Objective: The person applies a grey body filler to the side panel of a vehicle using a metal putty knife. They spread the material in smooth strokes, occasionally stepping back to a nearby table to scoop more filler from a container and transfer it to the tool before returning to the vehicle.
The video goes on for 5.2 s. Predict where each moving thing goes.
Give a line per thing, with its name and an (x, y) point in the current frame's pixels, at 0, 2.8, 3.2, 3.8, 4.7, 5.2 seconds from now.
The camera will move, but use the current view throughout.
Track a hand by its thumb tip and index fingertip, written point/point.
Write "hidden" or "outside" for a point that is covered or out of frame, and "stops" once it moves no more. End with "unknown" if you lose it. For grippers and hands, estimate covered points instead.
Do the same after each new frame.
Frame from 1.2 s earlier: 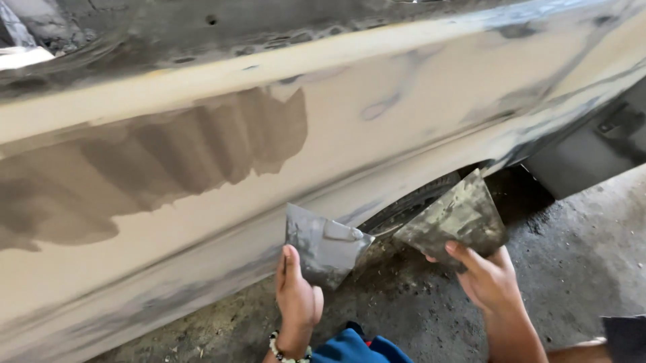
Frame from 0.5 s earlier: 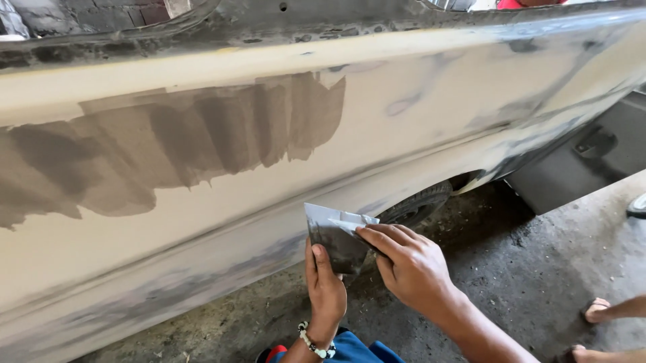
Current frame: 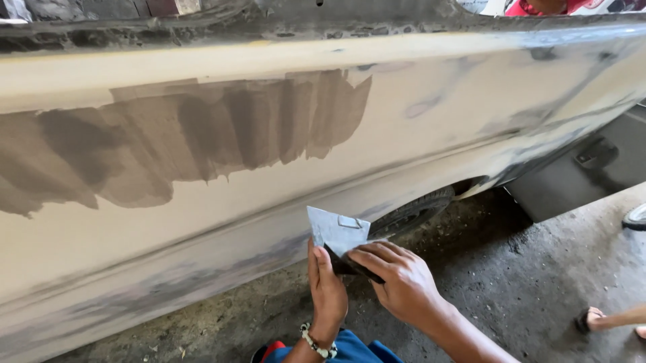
metal putty knife loaded with grey filler: (336, 232) hidden (302, 243) (311, 243) (315, 232) (328, 213)
dark stained metal putty knife: (353, 263) (409, 67) (366, 147) (414, 88) (410, 92) (384, 186)
right hand: (372, 278)/(353, 252) (402, 83)/(391, 56) (360, 159)/(352, 142) (392, 105)/(392, 82) (388, 115)/(384, 90) (399, 205)/(383, 181)

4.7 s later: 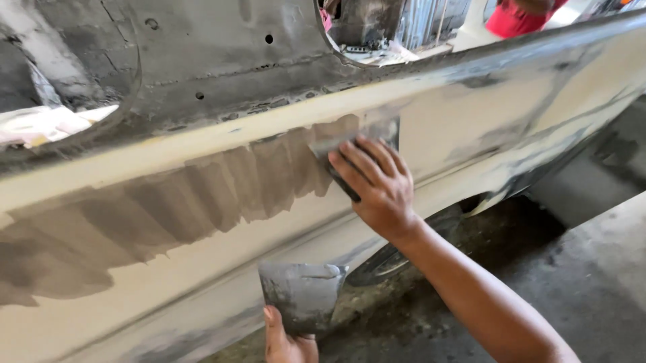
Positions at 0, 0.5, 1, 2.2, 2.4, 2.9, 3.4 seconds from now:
metal putty knife loaded with grey filler: (302, 294) (311, 274) (307, 270) (314, 285) (307, 283) (303, 287) (303, 288)
dark stained metal putty knife: (358, 153) (355, 245) (331, 278) (379, 177) (369, 201) (383, 138) (374, 195)
left hand: (265, 311)/(278, 286) (284, 290)/(291, 265) (296, 292)/(300, 267) (285, 299)/(291, 272) (275, 299)/(282, 276) (270, 304)/(278, 280) (268, 306)/(277, 280)
right hand: (344, 176)/(332, 157) (373, 262)/(352, 240) (350, 289)/(331, 261) (368, 191)/(360, 178) (363, 215)/(351, 201) (388, 157)/(369, 139) (362, 205)/(353, 193)

